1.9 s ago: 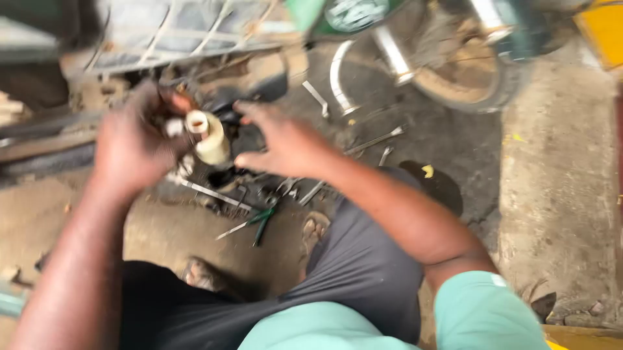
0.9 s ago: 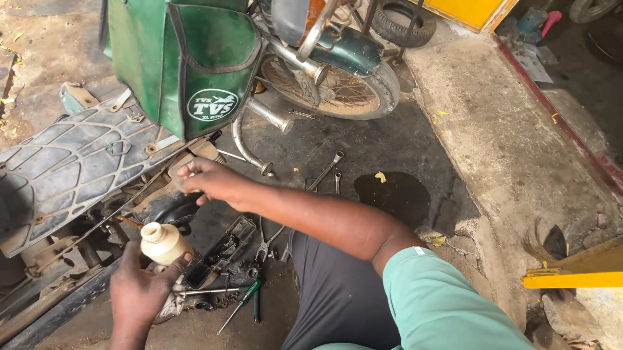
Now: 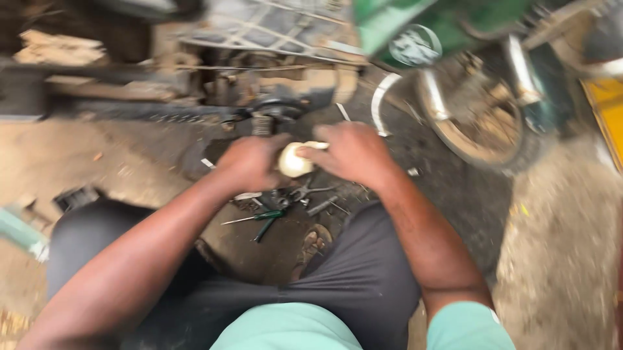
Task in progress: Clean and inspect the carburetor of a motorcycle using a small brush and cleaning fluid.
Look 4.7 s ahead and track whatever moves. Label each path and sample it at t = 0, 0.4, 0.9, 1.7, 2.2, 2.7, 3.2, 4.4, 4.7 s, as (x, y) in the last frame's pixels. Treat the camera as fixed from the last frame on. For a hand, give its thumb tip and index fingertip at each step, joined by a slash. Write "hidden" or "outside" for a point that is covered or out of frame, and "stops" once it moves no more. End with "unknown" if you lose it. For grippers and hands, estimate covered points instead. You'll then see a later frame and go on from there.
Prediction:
cream plastic squeeze bottle: (294, 160) (294, 156) (289, 160) (299, 187) (345, 153) stops
cream nozzle cap: (315, 146) (320, 145) (324, 146) (332, 172) (340, 159) (347, 148) stops
metal carburetor: hidden hidden hidden hidden (282, 198) (290, 196) (299, 193) (242, 140) (237, 139)
left hand: (289, 185)/(290, 143) (288, 178)/(292, 137) (289, 180)/(293, 144) (276, 197)/(283, 161) unknown
right hand: (302, 155)/(328, 145) (313, 162)/(337, 142) (315, 162)/(332, 139) (327, 188)/(337, 167) (360, 160)/(366, 151) (283, 213)/(297, 198) (305, 197)/(292, 183) (428, 171)/(418, 173) (392, 175)/(389, 177)

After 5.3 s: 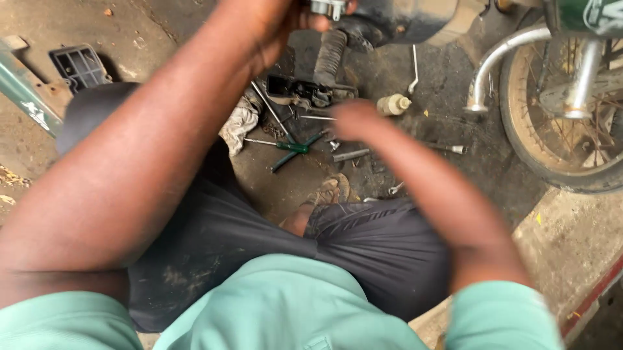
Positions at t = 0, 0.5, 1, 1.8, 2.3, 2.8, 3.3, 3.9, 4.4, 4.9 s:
metal carburetor: (329, 8) (311, 4) (312, 1) outside (339, 38) (350, 81) (348, 94) (354, 100) (353, 93) (348, 85)
thin metal tool with tubular socket handle: (321, 119) hidden hidden (273, 137) outside (535, 196) (558, 212) (562, 151) (517, 128) (542, 134)
dirty white rag: (239, 124) (229, 127) hidden hidden hidden hidden hidden (215, 129) stops
black plastic tray: (307, 94) (307, 94) (314, 99) (360, 128) stops
right hand: (334, 134)/(339, 123) (240, 144)/(237, 138) (281, 105)/(282, 103) (284, 138)/(279, 124) (440, 110)/(469, 73) (374, 125)/(381, 115) (388, 122)/(396, 121) (397, 100)/(396, 110) (388, 88)/(394, 97) (397, 85)/(396, 94)

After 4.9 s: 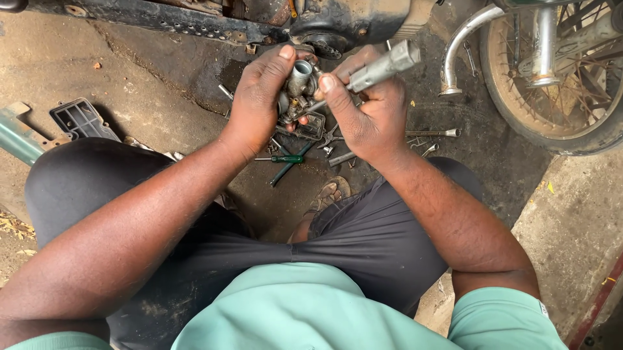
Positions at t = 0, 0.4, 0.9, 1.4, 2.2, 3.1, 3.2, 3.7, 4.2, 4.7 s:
metal carburetor: (299, 91) (280, 70) (282, 68) (296, 75) (290, 65) (284, 63) (273, 54) (287, 70) (289, 77) (295, 83)
thin metal tool with tubular socket handle: (368, 75) (346, 121) (349, 122) (345, 123) (343, 129) (354, 124) (357, 119) (386, 98) (371, 100) (370, 118)
left hand: (288, 51)/(311, 63) (256, 25)/(295, 48) (253, 25)/(292, 43) (273, 36)/(299, 50) (265, 28)/(298, 34) (267, 26)/(296, 38) (246, 8)/(283, 23) (267, 23)/(313, 46) (266, 27)/(314, 48) (281, 39)/(314, 50)
right hand: (329, 78)/(334, 87) (309, 108)/(319, 105) (304, 115)/(316, 111) (302, 115)/(309, 114) (302, 119)/(311, 116) (318, 125)/(323, 121) (323, 121)/(327, 117) (339, 96)/(347, 96) (327, 104)/(331, 100) (321, 108)/(332, 105)

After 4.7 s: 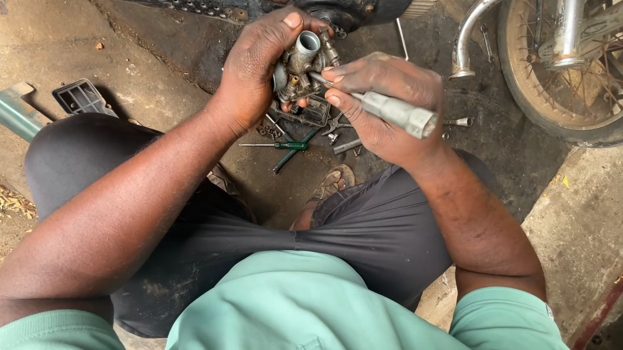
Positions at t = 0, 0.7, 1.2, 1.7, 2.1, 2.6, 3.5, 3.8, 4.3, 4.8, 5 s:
metal carburetor: (301, 67) (287, 44) (277, 37) (297, 61) (301, 69) (305, 81) (313, 104) (315, 130) (313, 141) (308, 140) (310, 137)
thin metal tool with tubular socket handle: (380, 104) (385, 89) (372, 114) (383, 101) (390, 82) (414, 66) (445, 51) (411, 65) (388, 74) (386, 68) (391, 64)
left hand: (287, 18)/(322, 32) (264, 1)/(307, 14) outside/(288, 9) (275, 6)/(315, 28) (290, 20)/(326, 45) (296, 25)/(331, 54) (309, 44)/(339, 90) (326, 82)/(344, 120) (332, 89)/(346, 134) (326, 87)/(342, 135) (318, 82)/(334, 129)
right hand: (328, 93)/(340, 90) (333, 82)/(341, 86) (324, 94)/(335, 89) (334, 81)/(347, 80) (339, 73)/(349, 72) (353, 73)/(359, 70) (383, 64)/(389, 59) (362, 95)/(373, 93) (355, 109)/(357, 104) (350, 104)/(352, 100) (350, 98)/(353, 93)

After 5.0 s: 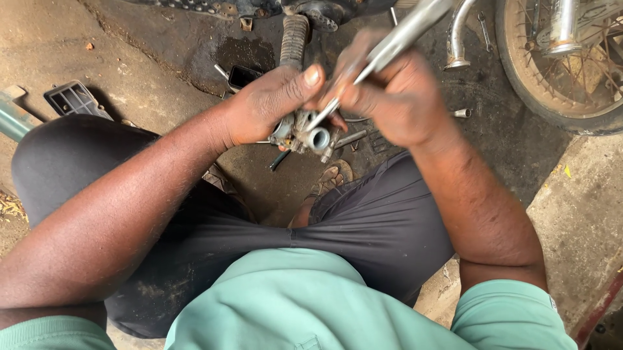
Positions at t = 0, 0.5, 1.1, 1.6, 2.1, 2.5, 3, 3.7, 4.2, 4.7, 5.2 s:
metal carburetor: (305, 132) (302, 138) (303, 137) (296, 151) (295, 148) (289, 157) (292, 154) (311, 139) (323, 129) (322, 130) (311, 108)
thin metal tool with tubular socket handle: (385, 53) (401, 91) (432, 94) (401, 99) (427, 105) (405, 102) (409, 100) (427, 85) (436, 88) (418, 100) (426, 67)
left hand: (310, 75)/(331, 123) (301, 109)/(315, 127) (302, 110)/(345, 81) (297, 136)/(344, 107) (294, 123)/(350, 116) (287, 108)/(323, 158) (283, 95)/(330, 144) (301, 186)/(362, 85) (303, 156)/(362, 18) (308, 155)/(356, 3) (297, 142)/outside
right hand: (343, 91)/(346, 85) (344, 120)/(351, 108) (348, 130)/(359, 120) (333, 137)/(344, 131) (348, 145)/(355, 133) (338, 148)/(345, 132) (332, 131)/(341, 122) (352, 120)/(361, 111) (358, 102)/(372, 95) (347, 110)/(366, 102) (353, 73)/(365, 71)

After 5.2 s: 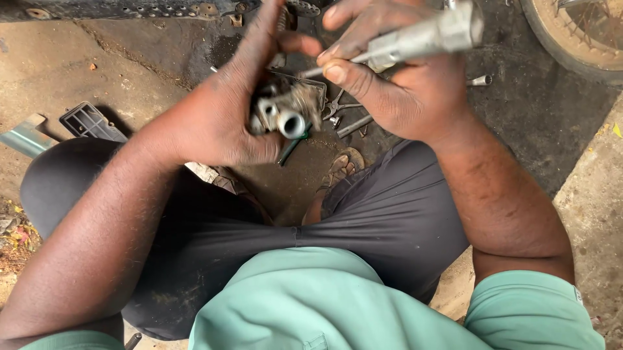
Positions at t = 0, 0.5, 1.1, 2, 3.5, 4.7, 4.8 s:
cream plastic squeeze bottle: (382, 51) (382, 51) (394, 36) (412, 12) (367, 54) stops
cream nozzle cap: hidden (370, 46) (365, 46) (358, 46) (328, 85) (329, 91) (326, 86)
metal carburetor: (283, 108) (262, 24) (243, 32) (321, 97) (316, 75) (308, 84) (310, 83)
thin metal tool with tubular socket handle: (394, 49) (361, 50) (350, 51) (350, 51) hidden hidden hidden
left hand: (280, 144)/outside outside outside/(255, 3) (329, 79)/(334, 88) (316, 92)/(312, 68) (313, 67)/(303, 66) (303, 61)/(307, 65)
right hand: (321, 65)/(334, 61) (365, 103)/(363, 97) (376, 63)/(381, 60) (395, 24)/outside (343, 79)/(371, 27) (340, 84)/(364, 35) (341, 83)/(365, 35)

